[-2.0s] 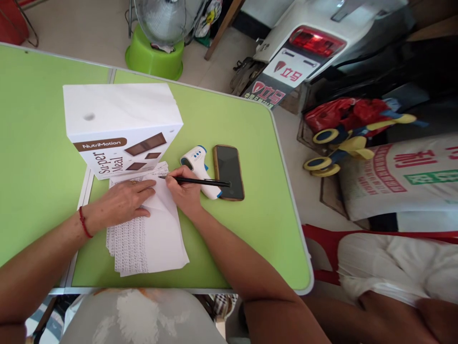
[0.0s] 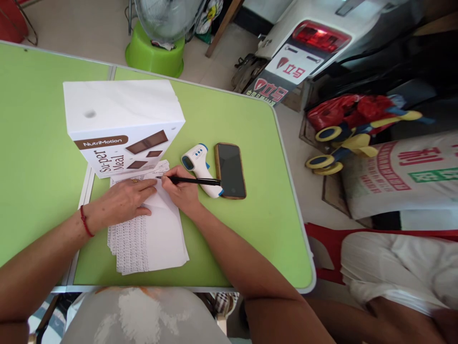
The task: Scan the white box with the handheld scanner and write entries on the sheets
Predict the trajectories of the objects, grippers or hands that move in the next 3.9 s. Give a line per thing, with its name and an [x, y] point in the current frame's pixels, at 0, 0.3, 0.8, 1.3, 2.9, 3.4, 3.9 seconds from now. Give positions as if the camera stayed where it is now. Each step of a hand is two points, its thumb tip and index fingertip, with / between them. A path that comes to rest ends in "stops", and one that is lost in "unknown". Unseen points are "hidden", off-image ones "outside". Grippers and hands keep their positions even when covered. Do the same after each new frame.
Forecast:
black pen: [189, 180] [190, 180] [189, 179] [191, 180] hidden [202, 176] [203, 179]
left hand: [148, 210]/[153, 196] [148, 210]/[153, 196] [148, 209]/[154, 194] [148, 209]/[153, 195] [146, 209]/[141, 189] [146, 209]/[152, 200] [146, 209]/[152, 199]

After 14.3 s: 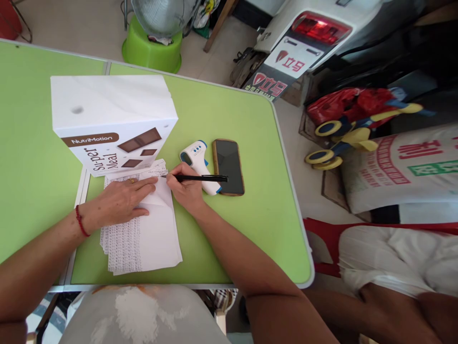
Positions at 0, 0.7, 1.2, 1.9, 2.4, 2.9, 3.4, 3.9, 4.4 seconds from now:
black pen: [195, 178] [199, 177] [197, 177] [195, 178] [196, 178] [182, 188] [178, 188] stops
left hand: [144, 208]/[150, 193] [144, 208]/[150, 192] [144, 209]/[150, 193] [144, 209]/[151, 192] [144, 209]/[150, 193] [139, 208]/[142, 192] [140, 207]/[138, 201] [138, 206]/[141, 198] [144, 214]/[144, 198]
right hand: [170, 176]/[173, 180] [173, 174]/[175, 179] [172, 175]/[174, 180] [170, 176]/[172, 180] [171, 176]/[174, 180] [172, 174]/[162, 169] [180, 175]/[169, 171] [183, 180]/[169, 171] [195, 172]/[189, 163]

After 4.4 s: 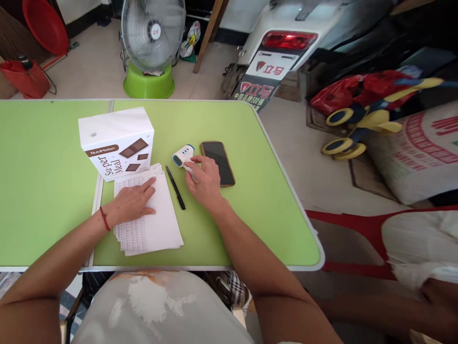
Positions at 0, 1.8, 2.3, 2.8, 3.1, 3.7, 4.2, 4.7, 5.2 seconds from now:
black pen: [175, 188] [183, 186] [192, 180] [181, 175] [170, 191] [168, 199] stops
white and blue handheld scanner: [186, 160] [174, 163] [174, 163] [174, 163] [174, 163] [182, 163] [163, 176] [129, 192] [124, 194]
white Super Meal box: [117, 142] [117, 142] [117, 142] [117, 142] [117, 142] [121, 142] [135, 154] stops
left hand: [151, 210]/[150, 197] [156, 208]/[154, 192] [157, 208]/[157, 192] [166, 206]/[160, 196] [136, 178]/[122, 170] [123, 170]/[103, 146] [129, 172]/[115, 155] stops
right hand: [189, 171]/[184, 165] [182, 175]/[173, 168] [174, 169]/[166, 169] [165, 173]/[166, 173] [163, 182]/[156, 179] [182, 170]/[190, 158] [177, 179]/[167, 172] [148, 200]/[147, 197] [145, 202]/[146, 201]

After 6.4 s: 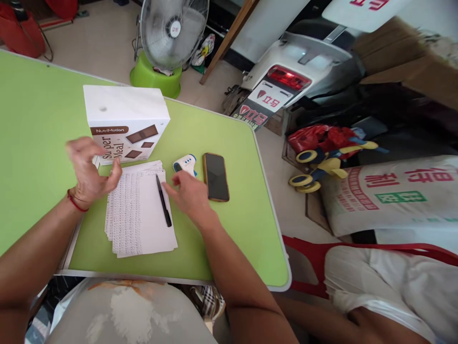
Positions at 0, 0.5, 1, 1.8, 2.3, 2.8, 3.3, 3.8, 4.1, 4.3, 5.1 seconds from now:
black pen: [163, 201] [182, 177] [185, 196] [180, 195] [185, 188] [184, 177] [182, 180] [183, 179] [190, 180] [191, 180] [183, 180]
left hand: [119, 160]/[113, 151] [138, 185]/[152, 158] [137, 183]/[150, 160] [138, 184]/[150, 160] [147, 193]/[151, 184] [148, 202]/[152, 185] [147, 201]/[152, 185] [147, 202]/[152, 185] [147, 202]/[150, 186] [146, 202]/[149, 186] [150, 208]/[150, 193]
right hand: [167, 183]/[172, 182] [183, 171]/[183, 158] [159, 189]/[170, 181] [155, 189]/[165, 183] [173, 174]/[168, 163] [164, 175]/[164, 172] [163, 176]/[163, 177] [164, 174]/[164, 173] [171, 172]/[172, 170] [170, 174]/[171, 176] [164, 176]/[167, 181]

